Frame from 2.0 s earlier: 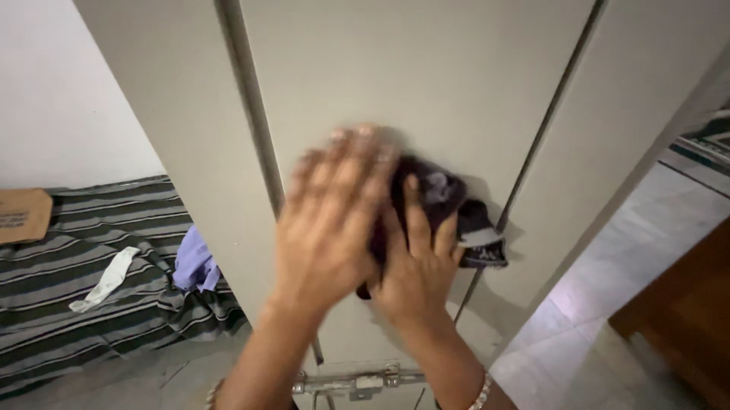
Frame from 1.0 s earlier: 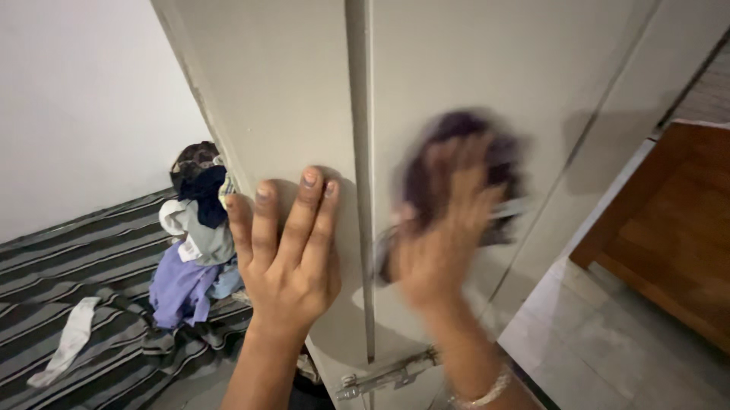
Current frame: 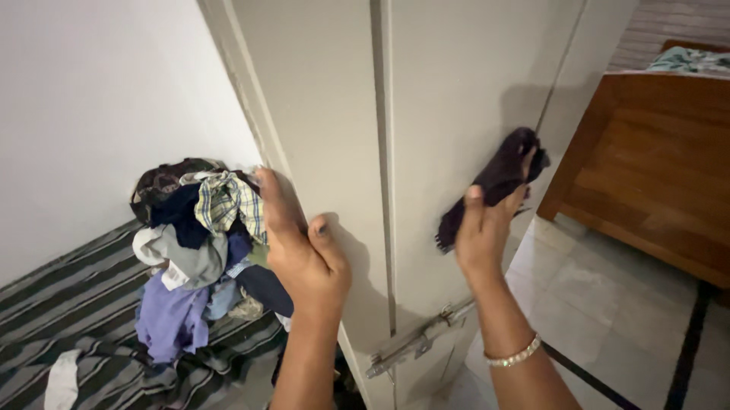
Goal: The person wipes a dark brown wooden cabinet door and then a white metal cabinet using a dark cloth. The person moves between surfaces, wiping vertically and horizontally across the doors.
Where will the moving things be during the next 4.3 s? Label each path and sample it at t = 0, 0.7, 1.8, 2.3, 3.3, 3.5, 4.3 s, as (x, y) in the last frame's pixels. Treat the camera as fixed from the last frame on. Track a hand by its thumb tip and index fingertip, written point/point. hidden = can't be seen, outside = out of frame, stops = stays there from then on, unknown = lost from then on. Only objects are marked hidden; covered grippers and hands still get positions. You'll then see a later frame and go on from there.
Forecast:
dark purple cloth: (497, 186) (462, 201) (585, 126) (620, 96) (604, 72) (618, 9) (576, 109)
left hand: (318, 215)/(259, 178) (317, 216)/(262, 183) (479, 139)/(460, 90) (464, 144)/(445, 99) (538, 120)/(550, 70) (536, 120)/(549, 70) (487, 174)/(497, 127)
right hand: (471, 186)/(514, 150) (424, 219)/(484, 175) (553, 133)/(591, 88) (606, 92)/(632, 51) (563, 96)/(592, 43) (566, 48)/outside (525, 130)/(561, 70)

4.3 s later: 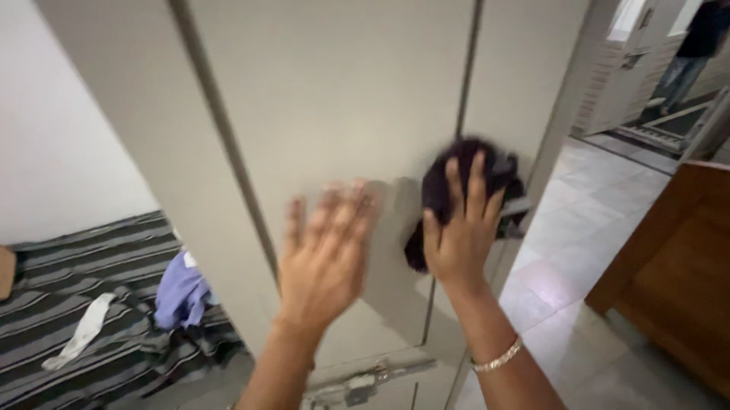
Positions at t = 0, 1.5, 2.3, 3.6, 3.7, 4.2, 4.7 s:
dark purple cloth: (470, 196) (245, 190) (307, 261) (415, 247) (443, 263) (485, 196) (493, 254)
left hand: (361, 237)/(368, 195) (220, 268)/(193, 228) (228, 283)/(200, 244) (349, 259)/(346, 221) (349, 258)/(347, 222) (388, 243)/(394, 200) (451, 249)/(451, 213)
right hand: (423, 204)/(453, 156) (204, 201)/(205, 147) (270, 267)/(306, 229) (380, 255)/(413, 220) (420, 264)/(458, 236) (446, 212)/(488, 179) (463, 258)/(498, 234)

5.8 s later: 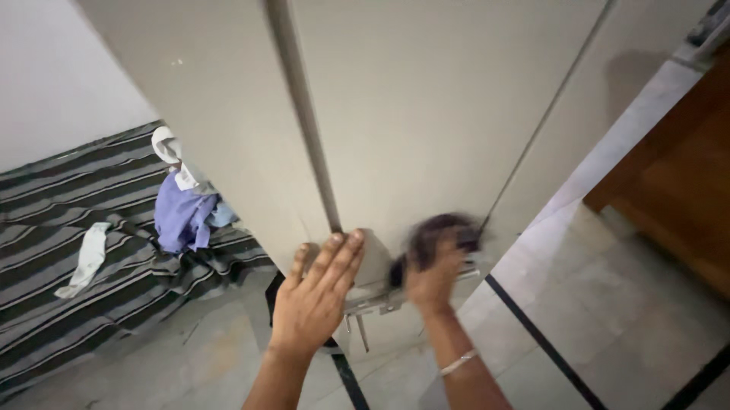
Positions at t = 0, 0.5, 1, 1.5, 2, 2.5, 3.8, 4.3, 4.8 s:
dark purple cloth: (439, 247) (315, 34) hidden outside hidden hidden hidden hidden (258, 184)
left hand: (335, 280)/(357, 242) (154, 52)/outside outside (232, 25)/outside (248, 14)/outside unknown
right hand: (409, 248)/(445, 224) (301, 118)/(220, 17) unknown

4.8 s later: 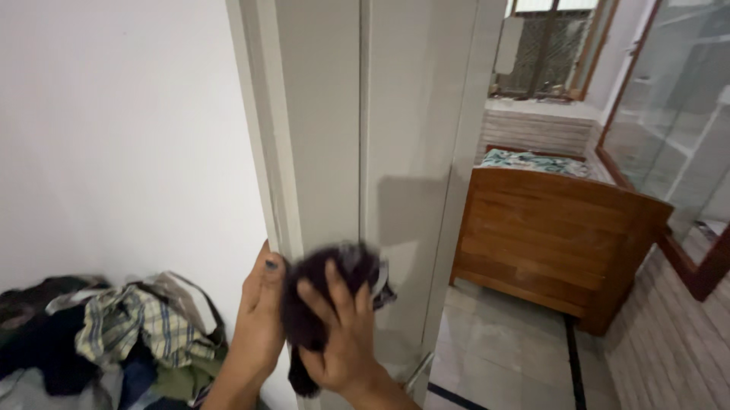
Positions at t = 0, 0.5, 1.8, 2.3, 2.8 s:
dark purple cloth: (333, 302) (326, 301) (657, 310) (693, 270) (693, 230)
left hand: (268, 258)/(296, 236) (295, 364)/(278, 342) (625, 317)/(627, 273) (653, 276)/(667, 240) (657, 237)/(681, 211)
right hand: (300, 335)/(300, 279) (305, 332)/(294, 289) (629, 311)/(632, 278) (680, 272)/(679, 250) (677, 232)/(683, 214)

